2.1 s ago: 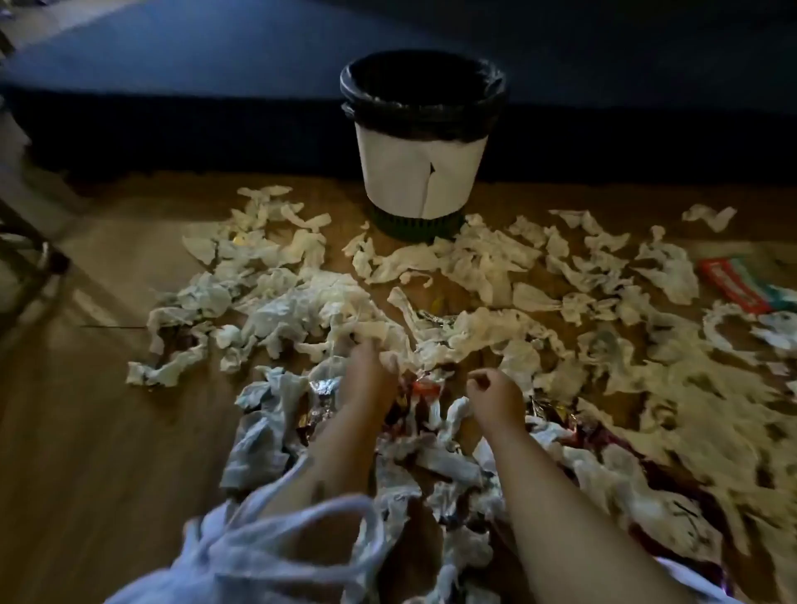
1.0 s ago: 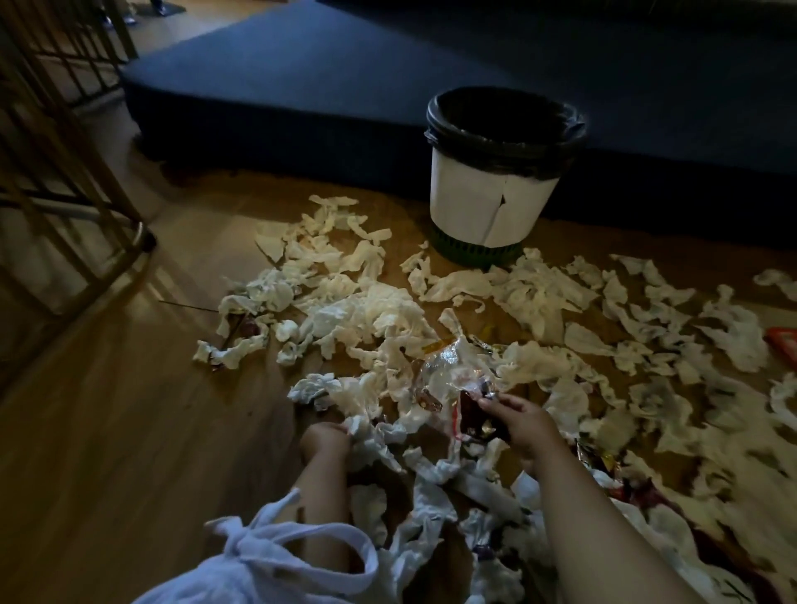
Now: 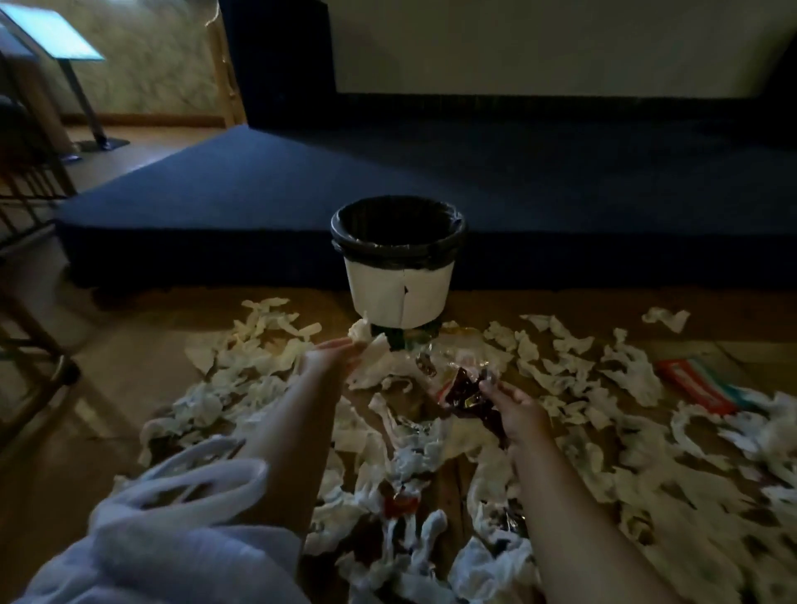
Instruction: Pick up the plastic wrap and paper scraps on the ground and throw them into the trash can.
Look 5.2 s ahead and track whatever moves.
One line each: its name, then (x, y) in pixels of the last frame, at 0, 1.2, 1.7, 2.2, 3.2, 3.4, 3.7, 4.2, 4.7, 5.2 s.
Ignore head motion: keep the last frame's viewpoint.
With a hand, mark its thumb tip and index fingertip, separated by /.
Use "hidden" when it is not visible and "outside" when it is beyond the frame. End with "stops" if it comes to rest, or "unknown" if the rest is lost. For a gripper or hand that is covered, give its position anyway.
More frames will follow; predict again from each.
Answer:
white tissue scrap: (370, 351) (362, 303) (398, 187) hidden hidden hidden hidden hidden hidden hidden
large bunch of white tissues: hidden hidden hidden hidden (347, 484) (352, 465) (349, 440) (361, 437) (365, 412) (376, 132)
orange wrapper with tissue strip: (398, 504) hidden hidden hidden hidden (404, 458) (406, 448) (408, 461) (441, 397) (504, 97)
left hand: (354, 347)/(356, 341) (358, 307)/(359, 308) (361, 201)/(379, 211) (387, 238)/(387, 234) (333, 478)/(337, 479) (339, 466)/(335, 440) (333, 418)/(322, 403) (339, 424)/(336, 418) (346, 402)/(346, 401) (348, 131)/(345, 121)
right hand: (477, 382)/(491, 385) (420, 291)/(417, 287) (449, 301)/(444, 300) (438, 311)/(430, 307) (401, 503)/(398, 496) (413, 459)/(414, 447) (414, 461)/(421, 437) (421, 456)/(418, 451) (451, 424)/(456, 417) (500, 184)/(512, 181)

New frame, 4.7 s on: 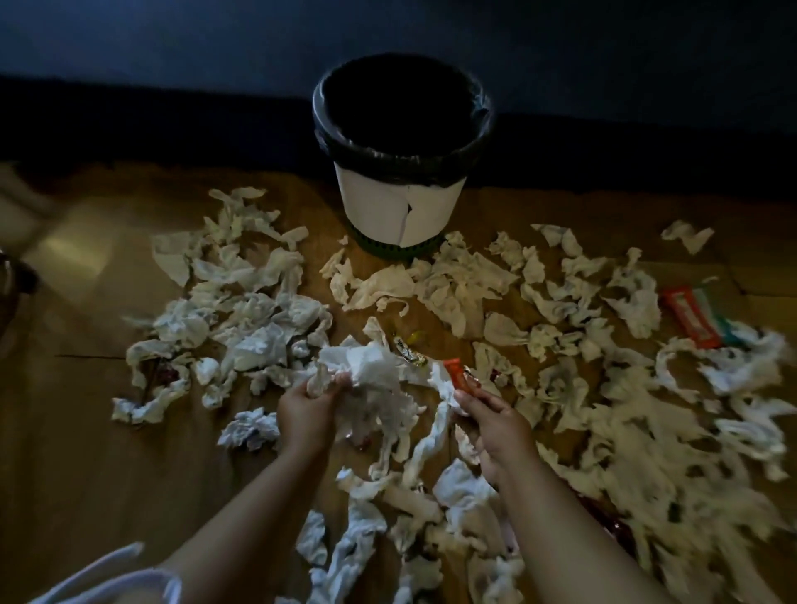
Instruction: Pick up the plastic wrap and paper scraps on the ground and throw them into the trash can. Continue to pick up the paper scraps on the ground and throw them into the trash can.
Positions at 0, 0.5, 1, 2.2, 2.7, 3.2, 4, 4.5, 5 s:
large bunch of white tissues: (364, 384) (410, 88) outside (411, 67) hidden hidden hidden hidden hidden
orange wrapper with tissue strip: (448, 384) (605, 181) outside hidden hidden hidden hidden hidden hidden
ragged white tissue: (181, 324) (181, 324) (181, 324) (181, 324) (181, 324) (181, 324) (181, 324) (192, 318) (208, 326)
left hand: (344, 375)/(343, 372) (352, 91)/(347, 92) outside (385, 31)/(378, 66) (347, 88)/(352, 104) (229, 241)/(242, 261) (191, 311)/(194, 304) (200, 343)/(195, 303) (196, 341)/(202, 336)
right hand: (453, 395)/(459, 387) (610, 211)/(628, 200) outside (447, 103)/(441, 88) (440, 115)/(429, 95) (345, 302)/(335, 296) (240, 356)/(252, 329) (303, 319)/(298, 311) (290, 324)/(294, 323)

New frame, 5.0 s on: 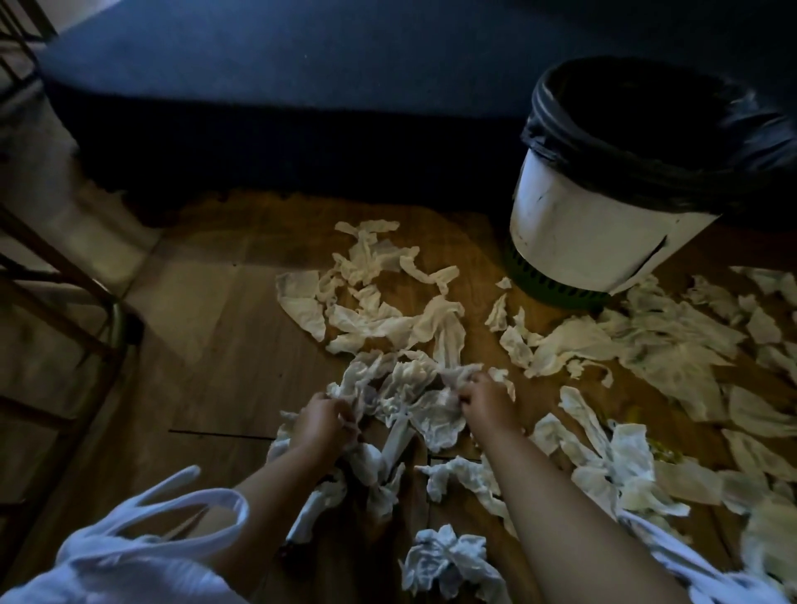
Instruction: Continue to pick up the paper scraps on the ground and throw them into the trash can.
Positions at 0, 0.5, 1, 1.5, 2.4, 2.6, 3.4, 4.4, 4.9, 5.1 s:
crumpled white tissue wad: (446, 396) (528, 320) (665, 102) hidden hidden hidden hidden hidden hidden hidden
ragged white tissue: (351, 392) (464, 361) (583, 177) (626, 150) hidden hidden hidden hidden hidden hidden
twisted white tissue: hidden hidden hidden hidden hidden (495, 356) (398, 440) (577, 203) (672, 131) hidden
crumpled tissue scraps: (314, 504) hidden hidden hidden hidden hidden (317, 486) (418, 355) (461, 333) (481, 323)
left hand: (347, 417)/(348, 408) (476, 325)/(476, 318) (608, 118)/(607, 121) (656, 77)/(647, 83) (658, 123)/(655, 118) (554, 261)/(552, 252) (320, 488)/(336, 452) (416, 358)/(407, 331) unknown
right hand: (462, 395)/(460, 391) (555, 310)/(568, 297) (721, 88)/(710, 96) (755, 150)/(735, 141) (722, 209)/(713, 188) (626, 293)/(623, 275) (425, 437)/(420, 413) (598, 187)/(594, 182) (698, 100)/(680, 112) (716, 104)/(696, 98)

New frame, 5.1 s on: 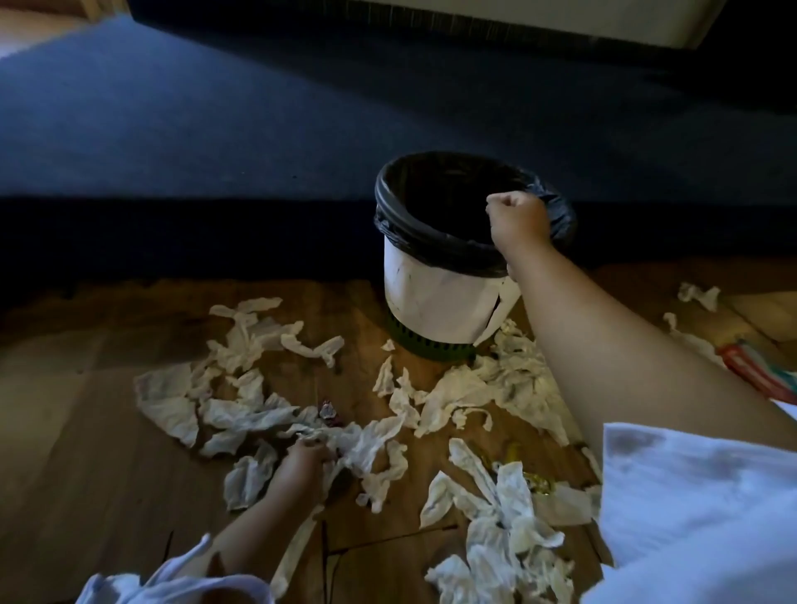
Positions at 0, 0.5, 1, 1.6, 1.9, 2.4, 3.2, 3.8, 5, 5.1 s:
crumpled tissue scraps: (337, 409) (372, 379) (475, 170) hidden hidden hidden hidden hidden hidden hidden
long white tissue bunch: (488, 511) (488, 511) (488, 511) (488, 511) (482, 520) (504, 490) (510, 245) (451, 222) hidden hidden
torn white tissue piece: hidden (418, 446) (418, 446) (418, 446) (418, 446) (435, 450) (391, 348) (411, 302) hidden hidden
right hand: (499, 200)/(487, 193) (497, 371)/(491, 355) (479, 445)/(484, 416) (465, 551)/(485, 488) (495, 527)/(482, 528) (517, 496)/(529, 463) (517, 256)/(516, 245) (499, 186)/(492, 184) (423, 367)/(414, 377) (373, 435)/(368, 431)

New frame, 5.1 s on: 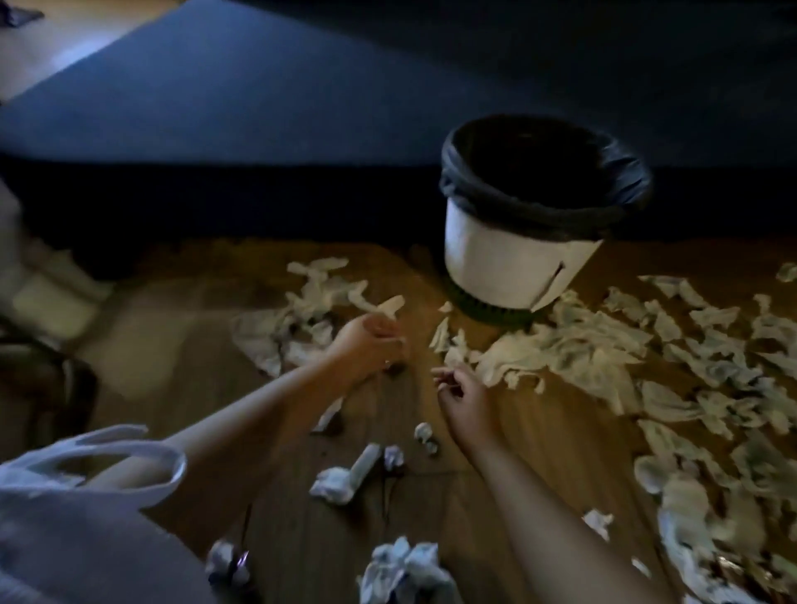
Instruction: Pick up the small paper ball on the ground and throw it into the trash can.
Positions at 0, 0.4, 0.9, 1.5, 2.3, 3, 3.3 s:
small white paper ball: (342, 479) (322, 495) (377, 457) (399, 463) (528, 166) hidden hidden
small crumpled tissue: (329, 415) (329, 415) (329, 415) (341, 426) (349, 348) (328, 348) (396, 350)
left hand: (406, 345)/(408, 339) (270, 541)/(258, 495) (304, 475)/(307, 462) (344, 431)/(347, 428) (349, 335)/(350, 329) (341, 367)/(346, 368) (384, 363)/(387, 362)
right hand: (431, 380)/(426, 377) (337, 477)/(350, 451) (393, 447)/(404, 419) (410, 461)/(415, 446) (541, 166)/(556, 154) (494, 269)/(500, 237) (510, 341)/(517, 311)

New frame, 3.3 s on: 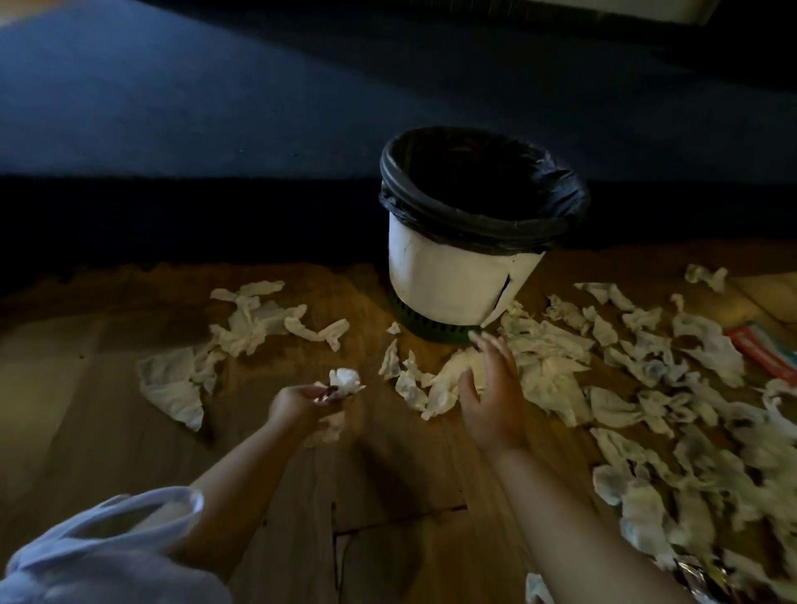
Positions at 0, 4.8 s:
left hand: (329, 399)/(333, 396) (296, 302)/(293, 313)
right hand: (465, 363)/(469, 330) (361, 314)/(348, 317)

